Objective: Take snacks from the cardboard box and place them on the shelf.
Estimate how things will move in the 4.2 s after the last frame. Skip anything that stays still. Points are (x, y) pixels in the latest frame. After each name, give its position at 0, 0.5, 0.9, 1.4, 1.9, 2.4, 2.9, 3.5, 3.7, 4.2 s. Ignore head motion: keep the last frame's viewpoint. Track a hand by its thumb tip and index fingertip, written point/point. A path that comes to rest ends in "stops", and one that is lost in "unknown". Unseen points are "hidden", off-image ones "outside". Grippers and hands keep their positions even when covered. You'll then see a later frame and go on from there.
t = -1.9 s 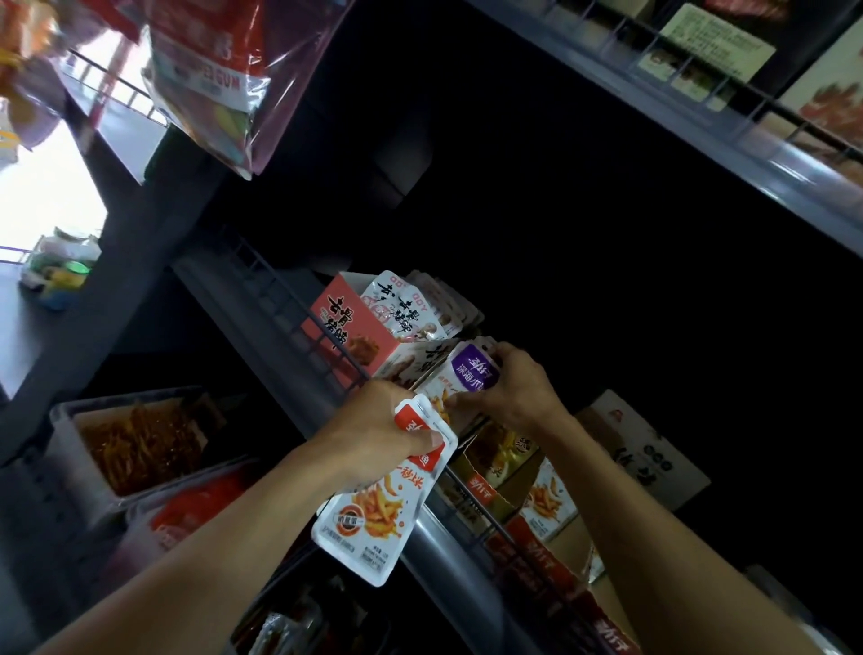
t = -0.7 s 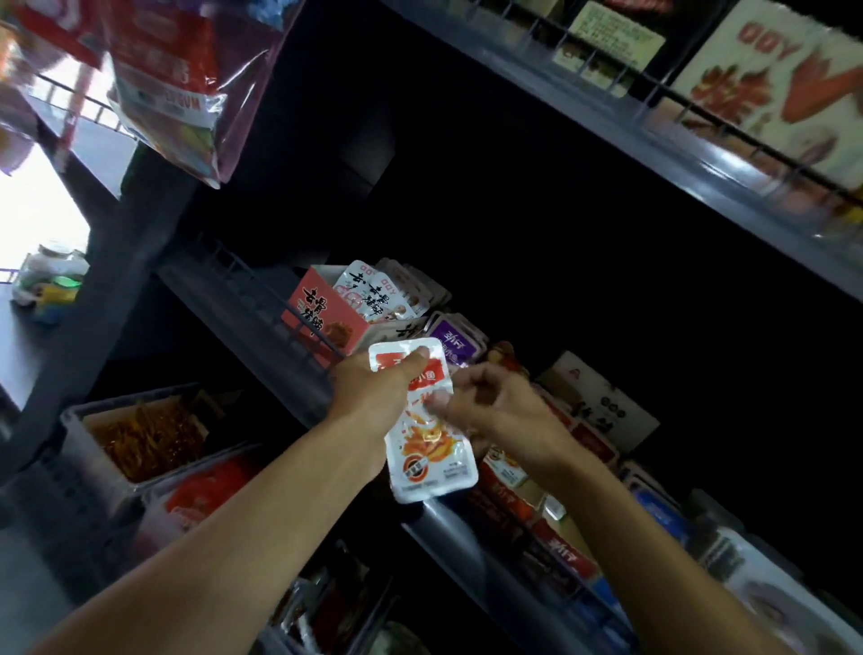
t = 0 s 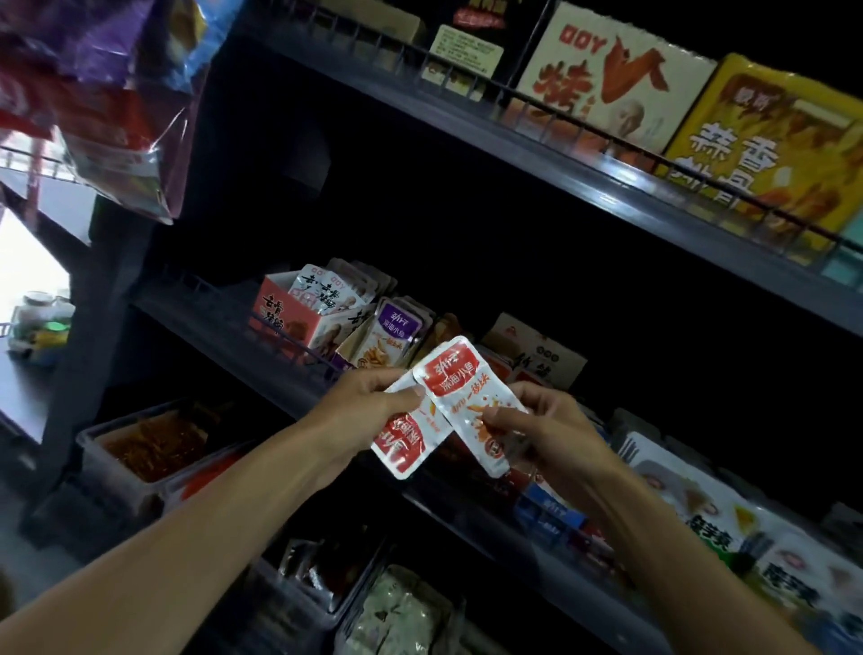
pair of red-topped snack packets: (452, 408) (481, 414) (479, 461) (489, 474) (526, 443) (549, 406) (514, 423) (515, 411) (515, 412) (510, 423)
left hand: (425, 398)/(437, 385) (460, 427)/(456, 394) (467, 452)/(483, 444) (468, 500)/(497, 448) (496, 444)/(509, 453) (515, 470)/(499, 430) (507, 461)/(497, 429) (506, 454)/(499, 428) (507, 451)/(500, 426) (495, 460)/(486, 441)
right hand: (479, 413)/(485, 411) (479, 430)/(480, 438) (469, 482)/(514, 362) (487, 449)/(496, 387) (541, 422)/(536, 416) (553, 392)/(562, 382) (519, 424)/(523, 390) (523, 397)/(536, 371) (527, 397)/(539, 373) (499, 386)/(505, 364)

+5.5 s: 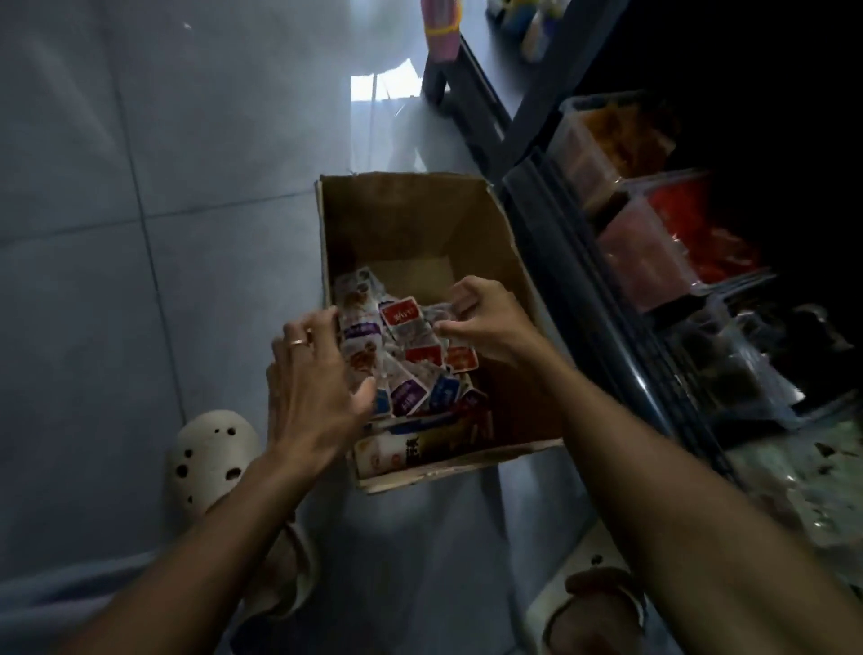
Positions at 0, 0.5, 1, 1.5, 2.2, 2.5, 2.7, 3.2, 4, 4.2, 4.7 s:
pair of purple-topped snack packets: hidden hidden (403, 354) (422, 302) (486, 248) (502, 220) (488, 187) (481, 212) (427, 213) (412, 198) (577, 167)
purple-topped snack packet: hidden hidden hidden (489, 395) (513, 437) (480, 433) (474, 403) (475, 423) (428, 422) (415, 429) (450, 385)
pair of blue-topped snack packets: hidden hidden (433, 402) (461, 376) (492, 370) (476, 353) (470, 318) (472, 344) (425, 343) (423, 319) (415, 277)
left hand: (380, 376)/(337, 310) (373, 373)/(340, 310) (371, 369)/(349, 308) (375, 347)/(311, 290) (496, 272)/(499, 264) (532, 260)/(510, 224) (525, 259)/(497, 201) (506, 321)/(522, 249) (442, 322)/(451, 268) (434, 332)/(445, 281) (438, 284)/(439, 240)
right hand: (432, 330)/(443, 300) (387, 382)/(405, 346) (403, 363)/(409, 335) (437, 317)/(444, 286) (515, 271)/(515, 240) (533, 245)/(549, 204) (538, 208)/(642, 136) (472, 266)/(497, 165) (434, 276)/(425, 204) (440, 254)/(434, 219) (647, 157)/(639, 140)

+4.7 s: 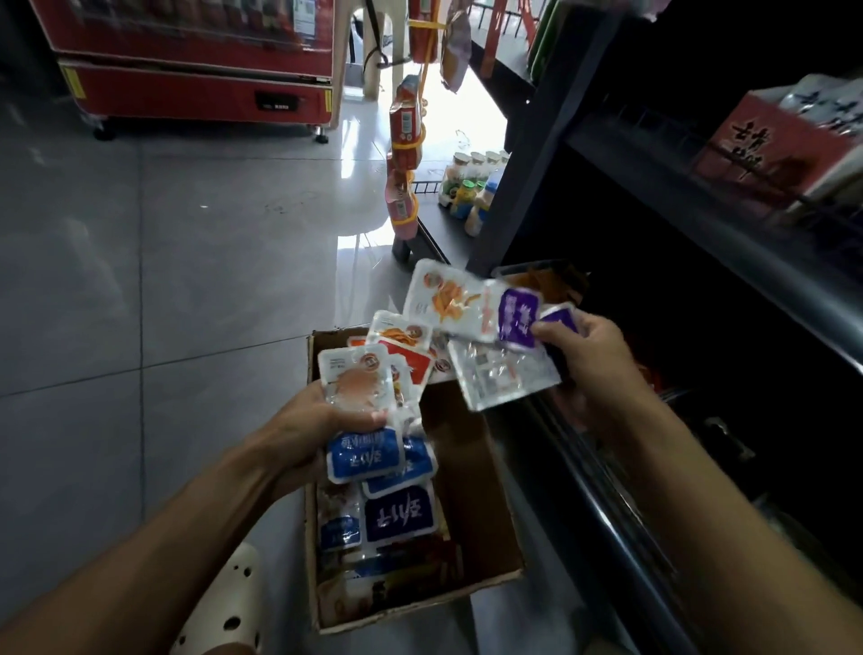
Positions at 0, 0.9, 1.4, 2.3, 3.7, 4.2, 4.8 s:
pair of purple-topped snack packets: (488, 331) (701, 335) outside outside outside stops
purple-topped snack packet: (399, 334) (542, 249) outside outside outside outside outside
purple-topped snack packet: (399, 511) (611, 469) outside outside outside outside outside
pair of blue-topped snack packets: (369, 419) (538, 364) (831, 386) (858, 188) (854, 233) outside (859, 315)
red-topped snack packet: (402, 365) (538, 277) outside outside outside outside outside
left hand: (386, 424)/(390, 387) (563, 359)/(539, 324) outside outside outside outside outside
right hand: (529, 327)/(522, 316) (724, 320)/(729, 292) outside outside outside outside outside

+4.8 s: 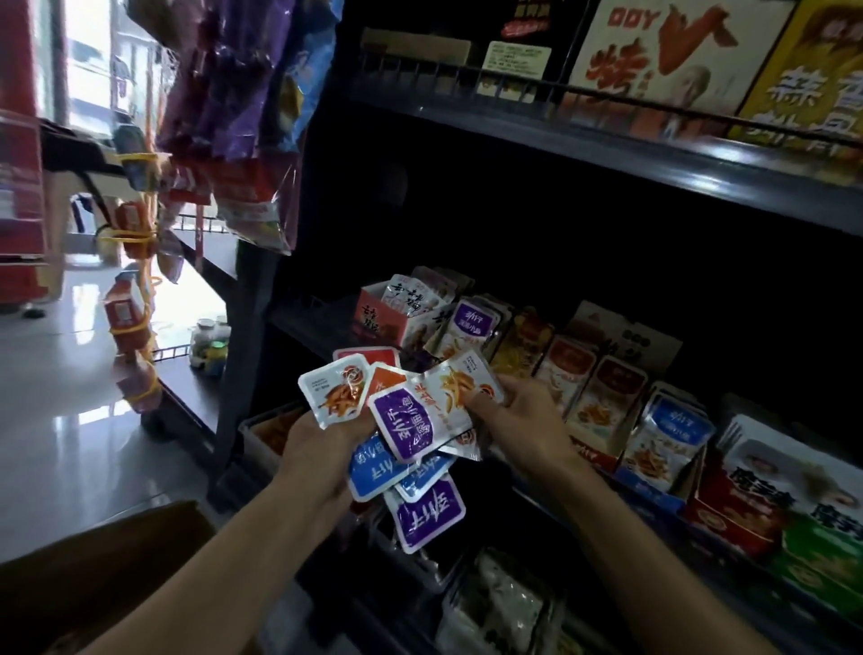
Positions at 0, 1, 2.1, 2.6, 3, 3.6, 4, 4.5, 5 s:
purple-topped snack packet: (436, 402) (464, 436) (484, 379) (490, 395) (438, 400) (467, 449) (431, 406) (436, 416) (478, 372)
purple-topped snack packet: (425, 508) (401, 450) (394, 395) (386, 417) (398, 441) (423, 441) (428, 430) (437, 419) (481, 375)
orange-topped snack packet: (411, 402) (358, 370) (361, 389) (356, 406) (407, 456) (408, 484) (428, 491) (439, 474) (432, 419)
pair of blue-topped snack packets: (367, 432) (327, 411) (344, 432) (334, 450) (342, 474) (362, 479) (366, 471) (373, 460) (386, 433)
red-topped snack packet: (369, 359) (292, 350) (328, 354) (341, 382) (369, 407) (376, 391) (384, 384) (393, 374) (392, 358)
left hand: (393, 412)/(385, 397) (331, 384)/(326, 380) (345, 405)/(341, 391) (334, 426)/(343, 417) (348, 445)/(354, 444) (363, 432)/(376, 430) (372, 429)/(384, 426) (385, 425)/(391, 417) (392, 396)/(398, 397)
right hand: (465, 388)/(457, 395) (466, 431)/(458, 443) (485, 369)/(478, 371) (501, 381)/(490, 352) (447, 439)/(425, 419) (462, 418)/(467, 421) (434, 418)/(471, 336) (443, 396)/(448, 385) (496, 360)/(494, 358)

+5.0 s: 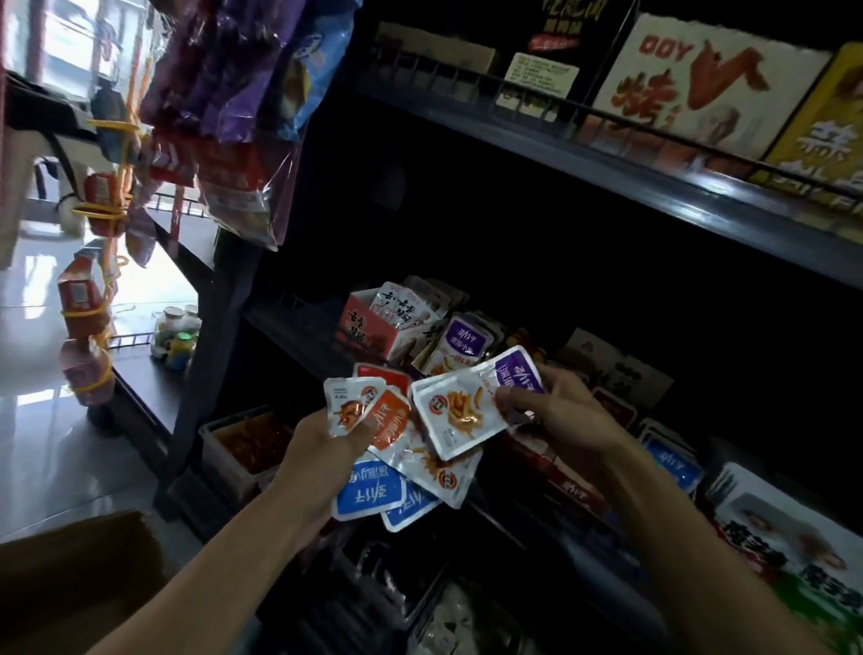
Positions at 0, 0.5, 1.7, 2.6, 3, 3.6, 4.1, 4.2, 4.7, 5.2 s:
purple-topped snack packet: (475, 400) (479, 341) (446, 353) hidden hidden hidden hidden hidden hidden hidden
purple-topped snack packet: (477, 402) (481, 342) (448, 353) stops
orange-topped snack packet: (421, 447) (398, 388) (398, 401) (539, 432) (528, 457) (582, 383) (542, 405) (542, 406) (556, 406) (556, 406)
pair of blue-topped snack packets: (369, 459) (357, 401) (356, 414) (456, 467) (478, 499) (478, 463) (474, 443) (475, 445) (484, 451) (519, 453)
red-topped snack packet: (383, 377) (368, 340) (371, 355) (465, 392) (478, 411) (471, 397) (470, 381) (471, 382) (478, 386) (472, 409)
left hand: (380, 418)/(385, 420) (365, 374)/(369, 373) (372, 386)/(372, 385) (450, 426)/(458, 424) (472, 456)/(478, 455) (472, 432)/(472, 431) (474, 414)/(473, 412) (476, 415)/(475, 413) (482, 424)/(481, 416) (505, 443)/(494, 420)
right hand: (494, 388)/(492, 385) (491, 333)/(500, 322) (473, 332)/(495, 319) (528, 400)/(549, 375) (540, 432)/(534, 434) (603, 371)/(612, 370) (578, 386)/(580, 383) (578, 387)/(579, 385) (589, 371)/(594, 379) (536, 476)/(543, 447)

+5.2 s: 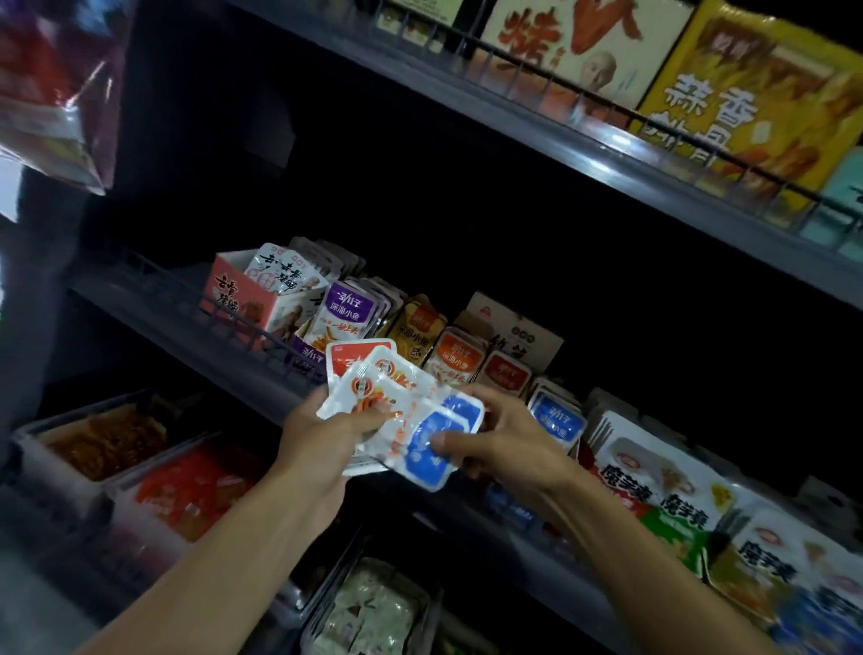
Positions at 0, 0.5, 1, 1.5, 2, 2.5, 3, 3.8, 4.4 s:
pair of blue-topped snack packets: (402, 419) (440, 436) (475, 438) (560, 422) (540, 446) stops
red-topped snack packet: (359, 378) (397, 411) (431, 452) (449, 444) (452, 451) (455, 458) (461, 476) (483, 428) (528, 367)
left hand: (395, 412)/(385, 388) (419, 429)/(423, 413) (457, 441)/(455, 437) (462, 437)/(468, 432) (466, 446)/(473, 442) (468, 450)/(475, 447) (481, 467)/(484, 449) (465, 436)/(469, 433) (492, 439)/(470, 410)
right hand: (428, 443)/(436, 413) (474, 410)/(459, 411) (500, 430)/(493, 417) (571, 413)/(583, 396) (555, 435)/(562, 415) (553, 422)/(568, 401) (529, 369)/(540, 377) (515, 404)/(508, 406) (546, 350)/(552, 344)

